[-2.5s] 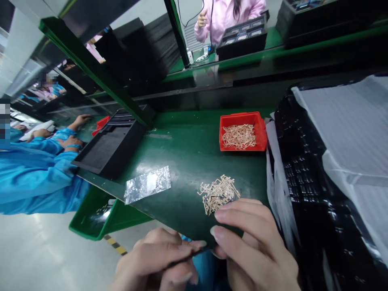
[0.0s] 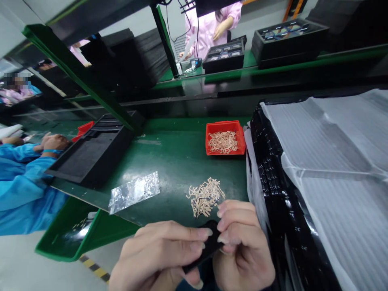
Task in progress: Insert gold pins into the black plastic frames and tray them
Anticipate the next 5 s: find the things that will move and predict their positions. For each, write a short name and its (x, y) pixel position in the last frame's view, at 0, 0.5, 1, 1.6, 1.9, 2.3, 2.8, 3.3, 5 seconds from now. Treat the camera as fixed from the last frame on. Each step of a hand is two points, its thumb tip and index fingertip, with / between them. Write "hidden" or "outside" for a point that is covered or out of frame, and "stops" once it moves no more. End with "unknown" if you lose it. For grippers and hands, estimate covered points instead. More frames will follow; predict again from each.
black plastic frame: (206, 245) (213, 253) (162, 130) (202, 107) (202, 107) (202, 107) (202, 107) (202, 107) hidden
small dark pin piece: hidden hidden hidden hidden hidden (194, 187) (187, 187) (184, 193) (162, 188)
right hand: (237, 229)/(220, 246) (246, 269)/(228, 266) (207, 201)/(207, 186) (151, 248)/(157, 240) (149, 284)/(156, 266) (163, 232)/(171, 230) (188, 198)/(186, 198) (194, 197)/(185, 202) (175, 206)/(166, 212)

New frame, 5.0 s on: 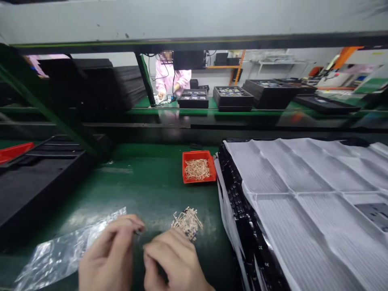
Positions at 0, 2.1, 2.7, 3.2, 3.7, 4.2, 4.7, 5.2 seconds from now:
black plastic frame: (375, 215) (184, 242) (170, 254) (171, 251) (171, 254) (174, 259) (166, 275) (160, 286)
small dark pin piece: (139, 232) (220, 275) (193, 238) (196, 236) (196, 238) (194, 250) hidden hidden
left hand: (112, 216)/(115, 228) (180, 245)/(183, 234) (171, 262)/(182, 242) (175, 259)/(183, 240) (176, 262)/(185, 240) (165, 251)/(179, 254) (144, 249)/(155, 274) (152, 257)/(155, 278)
right hand: (155, 254)/(143, 266) (202, 280)/(204, 290) (183, 244)/(182, 251) (184, 242)/(183, 249) (184, 244)/(184, 249) (182, 254)/(183, 253) (191, 259)/(186, 285) (184, 271)/outside

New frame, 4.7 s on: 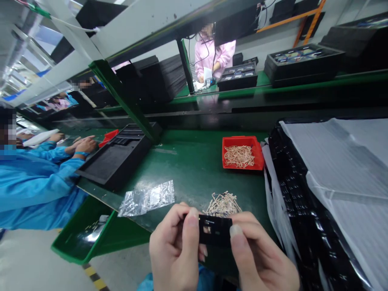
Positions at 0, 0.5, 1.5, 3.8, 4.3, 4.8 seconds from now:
black plastic frame: (210, 230) (205, 235) (198, 242) (212, 131) (236, 125) (236, 125)
left hand: (191, 206)/(199, 228) (198, 213)/(200, 230) (187, 218)/(199, 237) (205, 127)/(201, 127) (215, 148)/(212, 145) (208, 184)/(211, 188)
right hand: (232, 228)/(227, 245) (225, 235)/(222, 257) (213, 238)/(217, 249) (176, 238)/(176, 220) unknown

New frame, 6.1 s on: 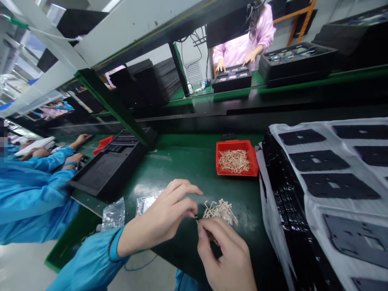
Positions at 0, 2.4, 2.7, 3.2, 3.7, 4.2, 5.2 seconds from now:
black plastic frame: hidden (195, 282) (194, 272) (196, 257) (193, 253) (195, 249) (193, 254)
left hand: (186, 206)/(194, 217) outside/(199, 281) (195, 283)/(206, 263) (197, 264)/(207, 244) (194, 258)/(204, 238) (179, 238)/(191, 238) (179, 239)/(185, 251)
right hand: (206, 230)/(197, 236) outside (209, 270)/(210, 281) (205, 255)/(205, 265) (202, 248)/(201, 256) (203, 246)/(204, 238) (206, 246)/(203, 257)

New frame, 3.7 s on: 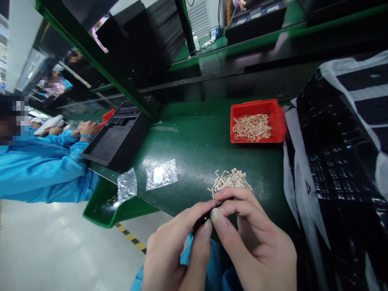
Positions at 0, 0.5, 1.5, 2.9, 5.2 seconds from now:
black plastic frame: (205, 217) (210, 212) (211, 225) (225, 232) (270, 274)
left hand: (208, 223)/(221, 204) (190, 204)/(204, 204) (190, 205)/(197, 217) (181, 199)/(197, 213) (260, 262)/(240, 215)
right hand: (216, 214)/(217, 222) (218, 212)/(220, 205) (222, 212)/(219, 223) (224, 212)/(221, 224) (235, 250)/(243, 261)

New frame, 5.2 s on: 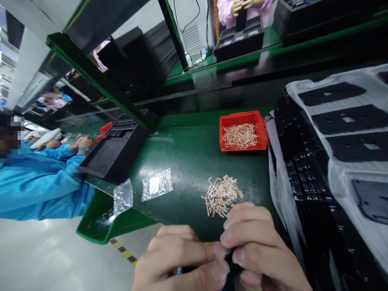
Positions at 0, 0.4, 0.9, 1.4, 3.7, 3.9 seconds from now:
black plastic frame: (229, 263) (240, 251) (234, 256) (202, 246) (222, 104) (222, 104)
small gold pin: hidden hidden hidden hidden (208, 184) (202, 175)
left hand: (231, 258)/(219, 219) (238, 281)/(240, 254) unknown
right hand: (214, 250)/(223, 262) (250, 228)/(250, 270) (243, 228)/(248, 271) (222, 209)/(219, 228) unknown

